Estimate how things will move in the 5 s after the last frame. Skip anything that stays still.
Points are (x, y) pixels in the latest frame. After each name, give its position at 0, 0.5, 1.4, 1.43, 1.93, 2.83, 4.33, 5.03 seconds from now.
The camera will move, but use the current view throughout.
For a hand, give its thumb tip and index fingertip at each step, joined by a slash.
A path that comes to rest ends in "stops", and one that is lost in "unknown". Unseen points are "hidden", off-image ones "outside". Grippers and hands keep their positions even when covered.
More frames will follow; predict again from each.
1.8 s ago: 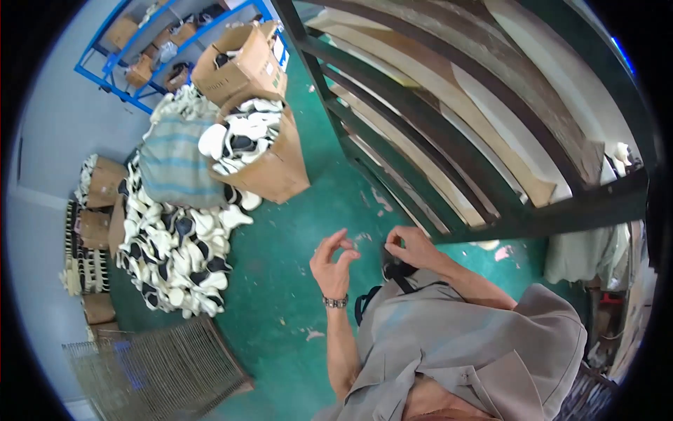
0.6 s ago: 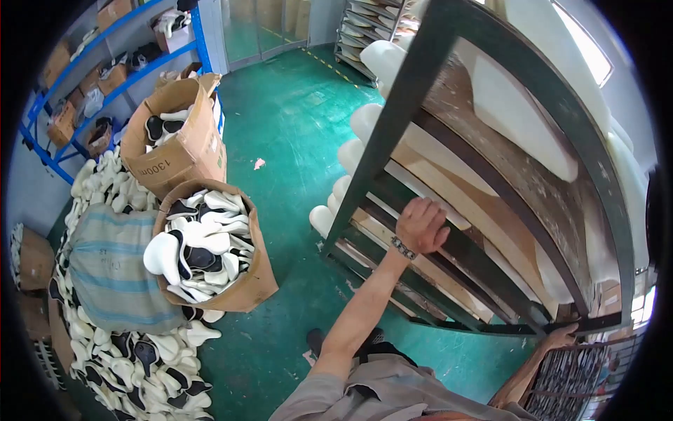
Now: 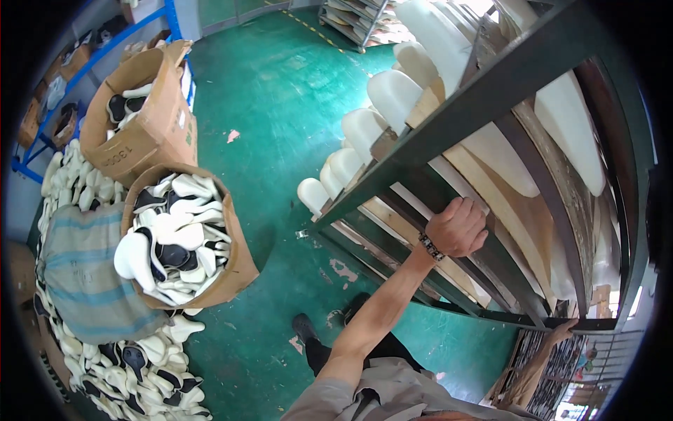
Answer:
green metal rack of foam seats: (489, 168) (531, 205) (531, 174) (530, 172) (523, 146) (500, 129) (482, 49) (478, 35)
left hand: (484, 230)/(481, 213) (481, 199)/(476, 182) (440, 105)/(422, 99) (438, 103)/(421, 98) (447, 104)/(433, 104) (463, 98)/(434, 99) (466, 46)/(449, 45) (371, 163)/(372, 169)
right hand: (577, 315)/(566, 324) (569, 313)/(570, 315) (555, 240)/(567, 250) (553, 239)/(566, 248) (539, 206)/(555, 214) (542, 173)/(549, 177) (528, 88)/(536, 97) (520, 73)/(527, 79)

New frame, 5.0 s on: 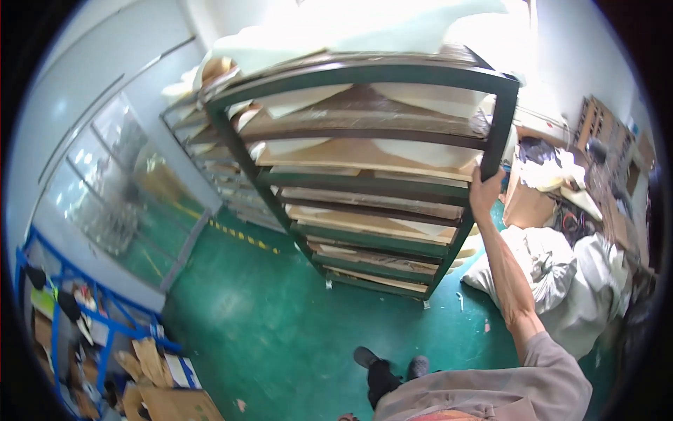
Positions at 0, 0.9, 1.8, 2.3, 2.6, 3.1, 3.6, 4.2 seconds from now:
green metal rack of foam seats: (368, 174) (391, 159) stops
left hand: (347, 408)/(355, 406) (476, 293)/(464, 258) (505, 388)/(521, 359) (558, 389)/(578, 369) (596, 377)/(608, 366) unknown
right hand: (477, 166)/(494, 162) (493, 302)/(490, 295) (507, 396)/(509, 394) (555, 399)/(559, 398) (598, 386)/(596, 389) unknown

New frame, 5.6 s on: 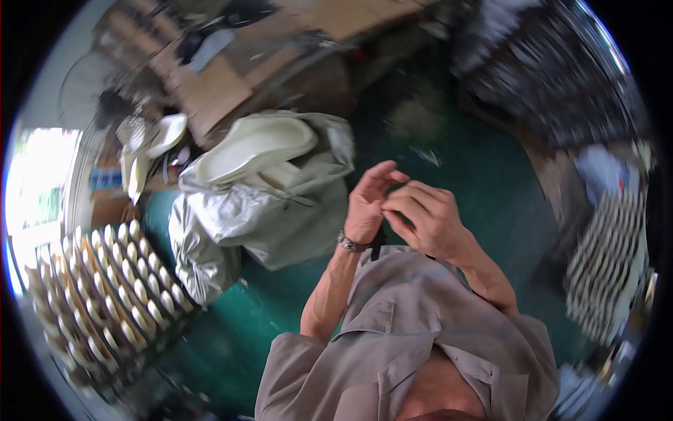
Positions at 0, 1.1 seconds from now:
left hand: (394, 204)/(391, 163) (247, 165)/(248, 155)
right hand: (392, 216)/(391, 210) (272, 143)/(266, 141)

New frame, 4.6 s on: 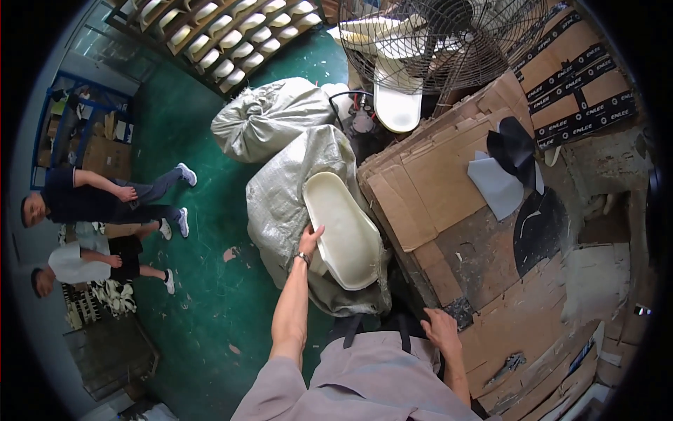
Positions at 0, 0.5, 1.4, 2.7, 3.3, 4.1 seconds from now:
white foam seat pad: (343, 232) (333, 240) hidden (172, 363) outside (236, 372)
white foam seat pad: hidden hidden (304, 318) (221, 355) (265, 382) (322, 348)
left hand: (315, 226)/(310, 222) (327, 235)/(315, 225) (324, 345)/(260, 316) (193, 327)/(193, 303) outside/(239, 373) (339, 383)/(333, 354)
right hand: (421, 321)/(424, 308) (423, 297)/(425, 285) (292, 342)/(311, 286) (230, 399)/(228, 362) (369, 401)/(363, 363) (356, 380)/(354, 366)

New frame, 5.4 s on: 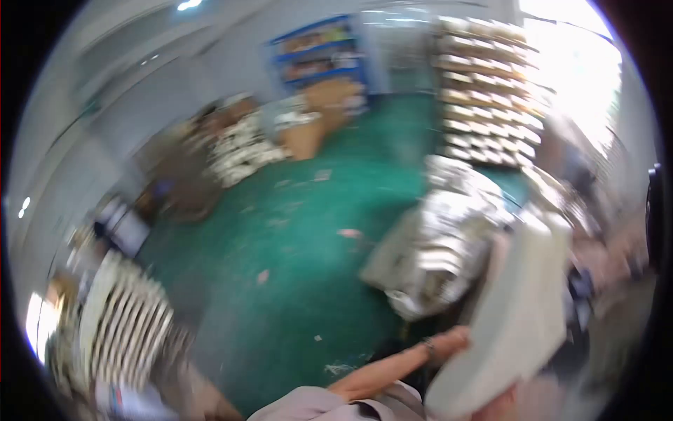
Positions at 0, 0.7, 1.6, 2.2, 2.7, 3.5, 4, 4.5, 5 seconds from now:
white foam seat pad: (552, 295) (538, 385) (506, 417) hidden hidden hidden hidden hidden hidden
white foam seat pad: (500, 321) (497, 353) (506, 365) (506, 420) (506, 420) hidden hidden hidden hidden
left hand: (463, 347)/(468, 343) (481, 358)/(487, 358) (500, 360)/(500, 363) (495, 408)/(506, 395) (479, 389)/(484, 383) (362, 323)/(361, 327) (385, 313)/(382, 313) (436, 266)/(437, 258) (429, 257)/(427, 248)
right hand: (487, 351)/(478, 351) outside/(490, 412) outside outside outside (443, 297)/(448, 294) (438, 257)/(439, 263) (426, 246)/(427, 252) (440, 254)/(439, 259)

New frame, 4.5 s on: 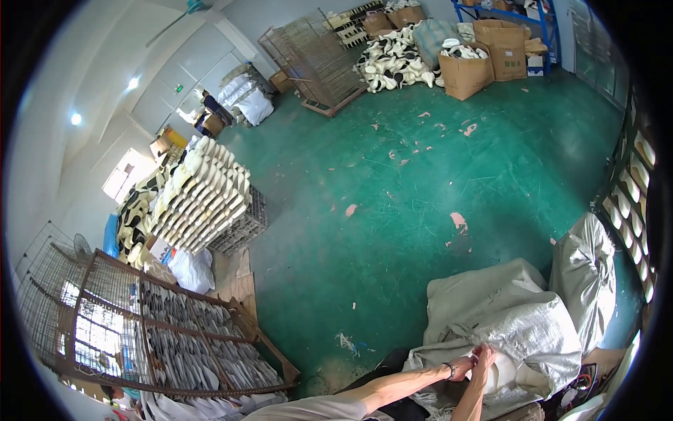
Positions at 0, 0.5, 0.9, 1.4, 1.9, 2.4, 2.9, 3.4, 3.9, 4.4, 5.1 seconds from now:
stack of white foam seat pads: (510, 374) (498, 364) (497, 372) (490, 373) (492, 383) (437, 410) outside outside outside outside outside
left hand: (468, 372)/(478, 365) (479, 351)/(489, 337) (493, 362)/(506, 352) (499, 360)/(507, 354) (499, 374)/(508, 364) outside outside outside unknown
right hand: (486, 341)/(482, 346) (483, 367)/(477, 369) (479, 378)/(467, 375) (482, 378)/(473, 370) (474, 385)/(469, 378) (415, 414)/(422, 399) outside outside unknown

